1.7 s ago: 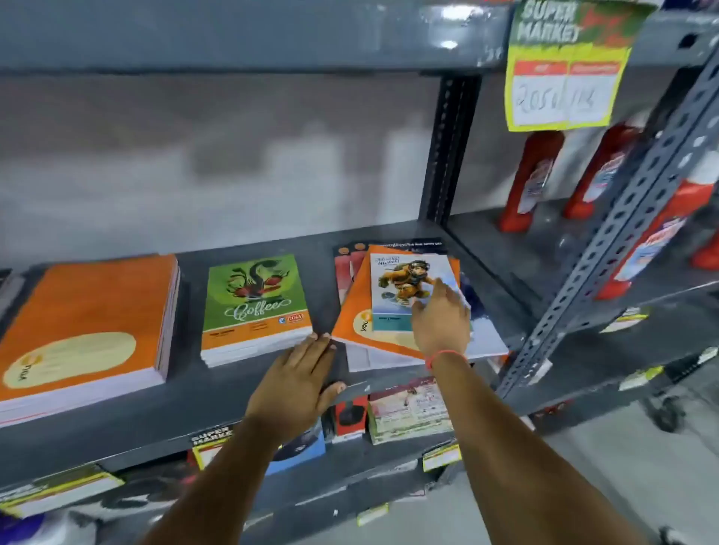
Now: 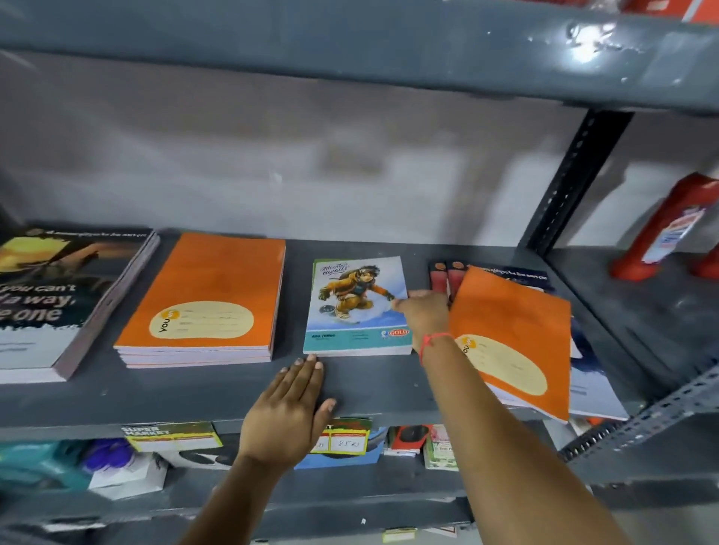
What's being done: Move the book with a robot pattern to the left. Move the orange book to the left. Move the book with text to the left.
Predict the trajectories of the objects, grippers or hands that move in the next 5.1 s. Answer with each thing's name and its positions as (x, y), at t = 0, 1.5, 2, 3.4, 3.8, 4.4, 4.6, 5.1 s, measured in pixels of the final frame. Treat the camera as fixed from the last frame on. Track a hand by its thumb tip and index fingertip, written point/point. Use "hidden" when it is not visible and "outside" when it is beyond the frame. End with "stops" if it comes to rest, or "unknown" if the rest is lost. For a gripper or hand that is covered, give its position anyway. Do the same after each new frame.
orange notebook with oval label: (511, 337) (526, 343) (373, 275) (205, 299) stops
"Present is a gift" text book: (584, 365) (584, 365) (584, 365) (520, 327) (521, 332) (513, 318) (420, 284) outside
left hand: (330, 386)/(317, 393) (453, 333)/(457, 339) (303, 286)/(310, 286) (452, 346)/(450, 348) (463, 368)/(459, 365) (432, 346)/(437, 338) (332, 321)/(334, 316) outside
right hand: (392, 307)/(395, 310) (550, 380)/(556, 370) (407, 302)/(413, 302) (515, 334)/(510, 335) (591, 379)/(587, 376) (570, 349)/(593, 344) (475, 311)/(489, 306) (132, 290)/(130, 275)

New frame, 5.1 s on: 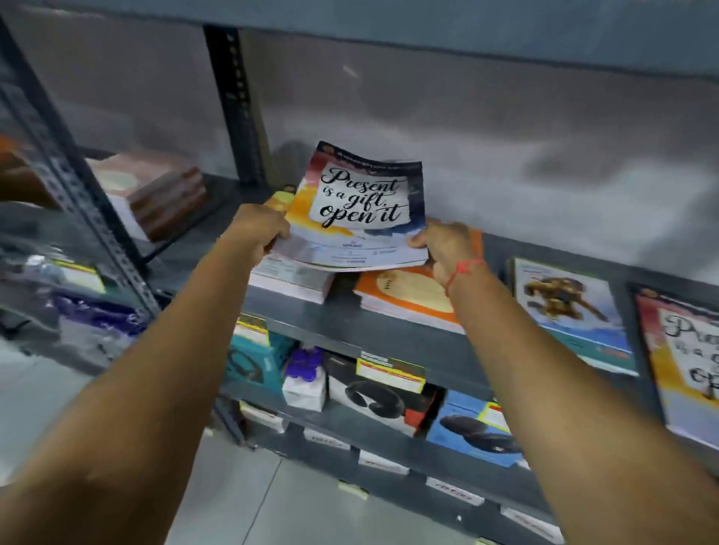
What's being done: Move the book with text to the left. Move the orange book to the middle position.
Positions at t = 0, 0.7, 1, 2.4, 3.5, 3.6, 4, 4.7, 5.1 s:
"Present is a gift" text book: (357, 208) (276, 235) (293, 238) (413, 264) hidden hidden hidden hidden hidden
"Present is a gift" text book: (688, 360) (688, 360) (688, 360) outside (293, 232) (296, 243) (295, 242) (287, 241) (286, 240)
left hand: (284, 235)/(282, 224) (215, 247)/(196, 246) (272, 230)/(271, 236) (704, 382)/outside unknown
right hand: (404, 248)/(414, 236) (327, 265)/(337, 247) (394, 247)/(395, 226) outside (323, 269)/(325, 271) (325, 278)/(331, 276) (319, 280)/(347, 270) (298, 275)/(328, 259) (294, 305)/(326, 265)

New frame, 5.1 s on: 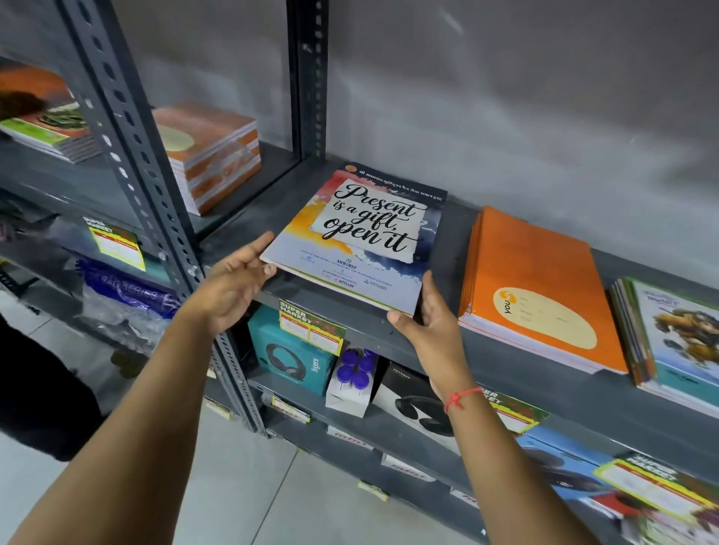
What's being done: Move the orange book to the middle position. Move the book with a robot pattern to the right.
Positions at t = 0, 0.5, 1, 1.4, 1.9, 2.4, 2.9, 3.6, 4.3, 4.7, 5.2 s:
orange notebook with oval label: (539, 284) (539, 284) (539, 284) (539, 284) (539, 284) (539, 284) (544, 283) (546, 281) (550, 276) (559, 276) (568, 279)
"Present is a gift" text book: (364, 230) (366, 227) (366, 225) (371, 221) stops
left hand: (274, 274)/(283, 245) (280, 265)/(279, 241) (279, 261)/(277, 238) (284, 252)/(279, 232) (285, 248)/(278, 232) (369, 257)/(356, 220) (490, 310)/(472, 280) (483, 314)/(475, 286) (481, 308)/(468, 288) (486, 308)/(469, 289) (699, 386)/(672, 345)
right hand: (386, 315)/(421, 268) (394, 304)/(421, 271) (399, 298)/(424, 268) (403, 291)/(425, 268) (403, 292)/(421, 273) (446, 332)/(439, 305) (621, 345)/(624, 330) (599, 364)/(616, 333) (601, 357)/(615, 338) (606, 357)/(616, 337) outside

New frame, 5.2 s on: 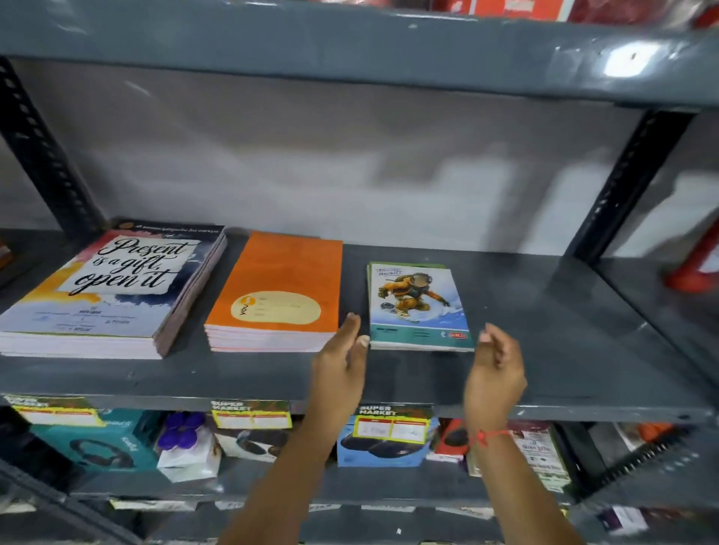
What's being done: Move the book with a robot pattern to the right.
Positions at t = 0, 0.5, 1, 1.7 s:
left hand: (362, 336)/(352, 310) (385, 342)/(367, 314) (378, 339)/(367, 318) (373, 337)/(365, 323)
right hand: (482, 335)/(482, 324) (455, 350)/(458, 318) (461, 345)/(466, 320) (461, 339)/(467, 321)

